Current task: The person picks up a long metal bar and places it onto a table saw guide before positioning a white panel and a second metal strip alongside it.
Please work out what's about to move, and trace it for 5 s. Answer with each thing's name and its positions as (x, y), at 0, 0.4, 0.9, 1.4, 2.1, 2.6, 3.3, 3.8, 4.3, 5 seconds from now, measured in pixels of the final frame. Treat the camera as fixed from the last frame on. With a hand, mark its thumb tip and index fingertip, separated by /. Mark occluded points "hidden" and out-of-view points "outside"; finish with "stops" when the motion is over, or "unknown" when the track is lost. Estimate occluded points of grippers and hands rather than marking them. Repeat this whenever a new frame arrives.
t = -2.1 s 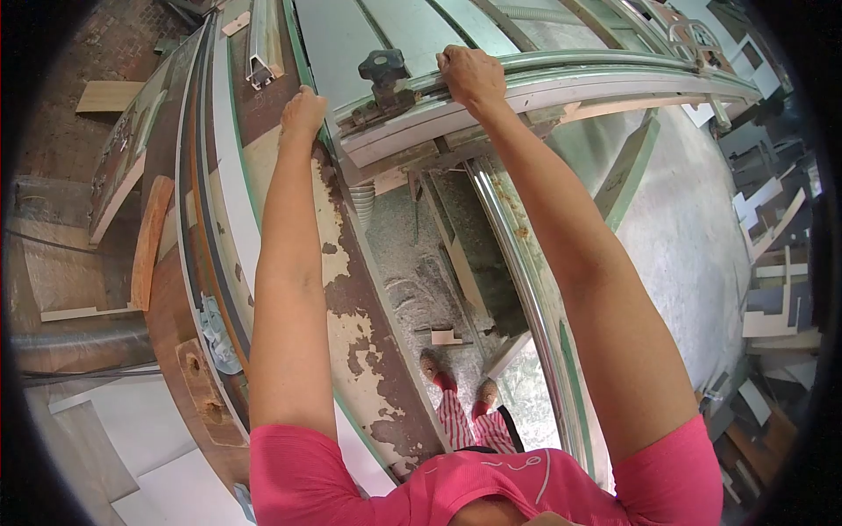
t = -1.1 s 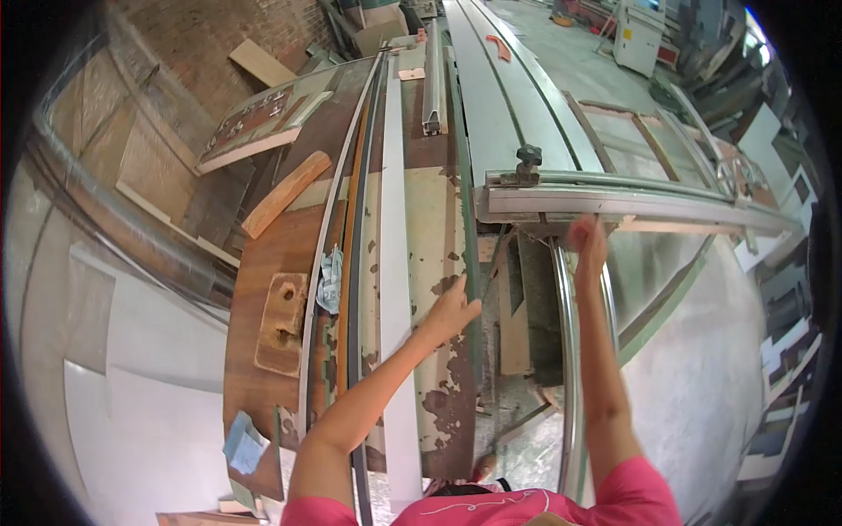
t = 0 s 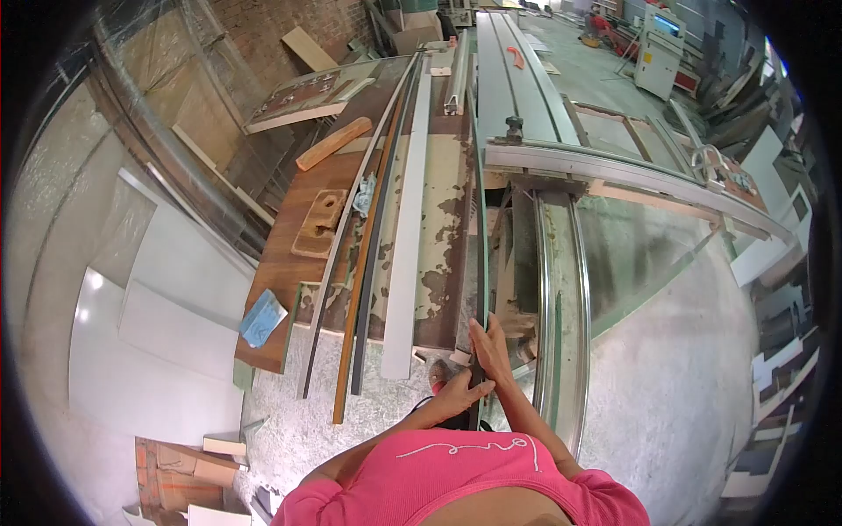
long dark strip with green side: (482, 224) (461, 228) (411, 240) (405, 234) (428, 225) (457, 226) (470, 212) (474, 203) stops
left hand: (493, 383)/(483, 384) (472, 392)/(465, 391) (428, 363)/(428, 367) (412, 360)/(413, 362) (420, 370)/(423, 369) (431, 378)/(432, 375) (440, 389)/(432, 380) (458, 384)/(446, 376) (463, 398)/(446, 373) (417, 367)/(417, 359)
right hand: (475, 321)/(477, 324) (454, 330)/(456, 327) (410, 311)/(415, 312) (399, 321)/(398, 323) (408, 329)/(409, 318) (426, 339)/(425, 329) (434, 332)/(450, 301) (453, 299)/(465, 271) (457, 294)/(469, 264) (461, 280)/(472, 254)

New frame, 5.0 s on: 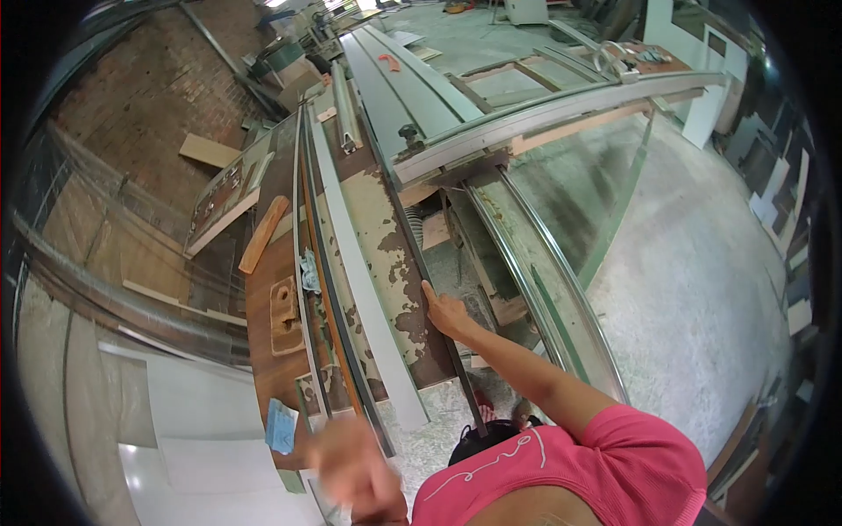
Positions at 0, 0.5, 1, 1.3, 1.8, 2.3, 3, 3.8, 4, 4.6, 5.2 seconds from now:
long dark strip with green side: (405, 230) (405, 230) (405, 229) (406, 229) (410, 238) (406, 236) (393, 231) (373, 223) (375, 220) (375, 207) (371, 196)

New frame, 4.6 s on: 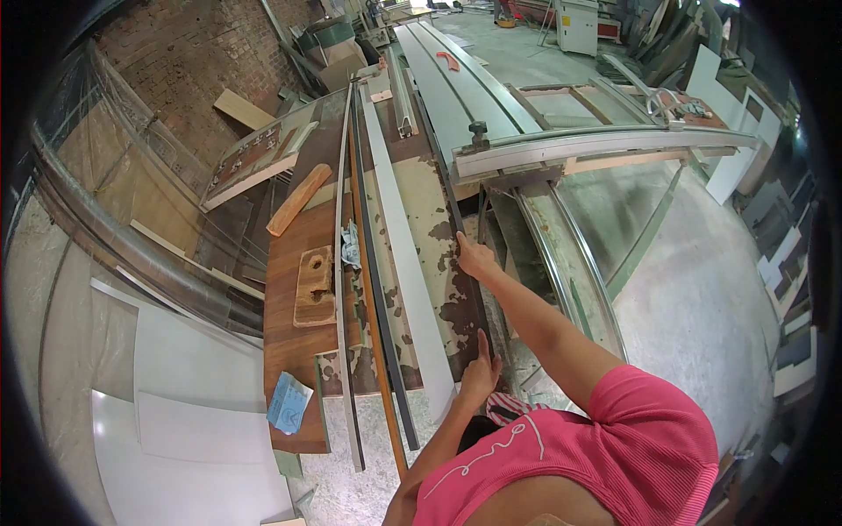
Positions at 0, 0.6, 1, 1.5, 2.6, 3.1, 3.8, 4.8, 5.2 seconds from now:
long dark strip with green side: (449, 191) (444, 180) (442, 179) (440, 166) (438, 150) (436, 141) (437, 139) stops
left hand: (498, 359)/(474, 332) (490, 348)/(466, 321) (488, 342)/(463, 315) (486, 331)/(462, 304) (479, 306)/(457, 280) (475, 293)/(455, 268) (470, 282)/(452, 256) (465, 257)/(447, 234) unknown
right hand: (464, 255)/(461, 233) (458, 248)/(457, 222) (456, 243)/(455, 220) (454, 237)/(454, 214) (453, 216)/(449, 197) (450, 206)/(447, 190) (446, 202)/(444, 183) (439, 181)/(442, 174) (439, 175)/(440, 160)

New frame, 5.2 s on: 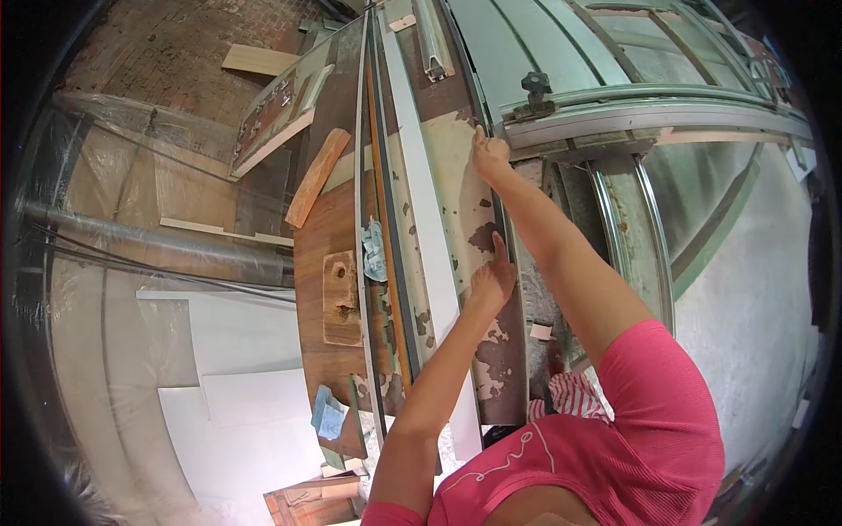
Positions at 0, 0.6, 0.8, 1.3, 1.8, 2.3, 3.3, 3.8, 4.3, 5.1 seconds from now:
long dark strip with green side: (471, 88) (474, 74) (471, 73) (469, 69) (462, 61) (456, 53) (454, 44) stops
right hand: (483, 150)/(483, 125) (477, 127)/(478, 103) (474, 122)/(475, 93) (467, 110)/(469, 79) (464, 83)/(468, 76) (460, 73)/(469, 81) (462, 74)/(465, 68) (458, 91)/(464, 79) (465, 74)/(465, 75) (458, 66)/(461, 63)

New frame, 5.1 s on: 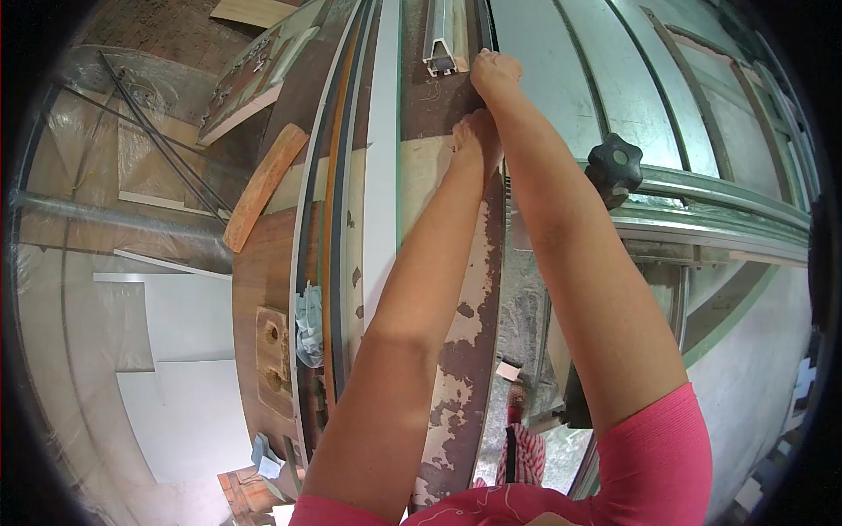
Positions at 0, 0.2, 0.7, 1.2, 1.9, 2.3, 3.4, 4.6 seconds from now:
long dark strip with green side: (484, 32) (483, 31) (483, 27) (485, 23) (482, 32) (484, 102) (409, 453) (367, 387)
left hand: (504, 127)/(497, 126) (502, 124)/(491, 124) (504, 116)/(493, 116) (502, 107)/(493, 104) (495, 216)/(489, 202) (447, 406)/(428, 363) outside outside
right hand: (480, 67)/(484, 63) (483, 64)/(484, 59) (483, 59)/(484, 53) (478, 58)/(481, 50) (473, 148)/(479, 112) (443, 283)/(448, 250) outside outside

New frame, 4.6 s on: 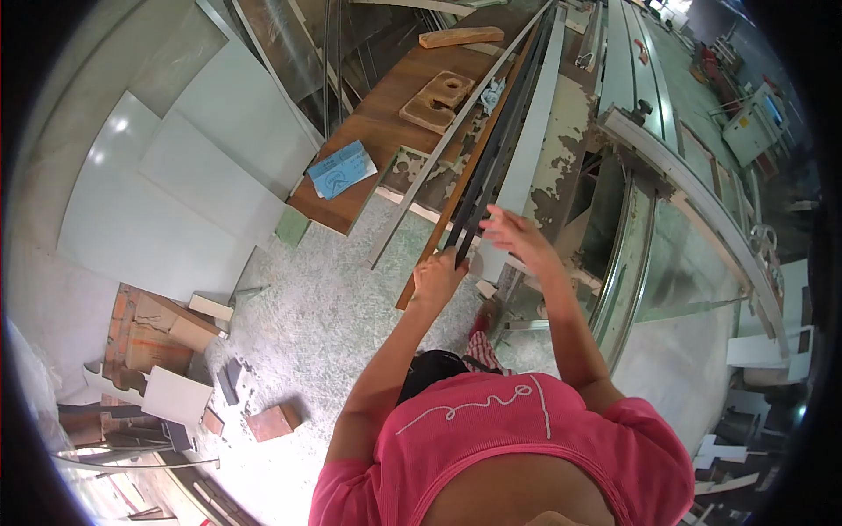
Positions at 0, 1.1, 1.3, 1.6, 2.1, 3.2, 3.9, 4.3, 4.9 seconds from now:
long dark strip with pale side: (451, 129) (451, 129) (451, 129) (469, 103) (535, 88) (445, 376) outside (368, 515) (370, 506)
left hand: (465, 266)/(451, 262) (425, 260)/(418, 256) (417, 262)/(409, 253) (391, 238)/(378, 224) (383, 271)/(387, 285) (441, 396)/(447, 401) (402, 497)/(413, 496) (433, 440)/(443, 438) (450, 411)/(453, 418)
right hand: (502, 216)/(494, 209) (496, 272)/(490, 263) (494, 273)/(488, 261) (491, 268)/(485, 258) (484, 274)/(482, 266) (456, 333)/(452, 317) (429, 513)/(429, 493) outside outside

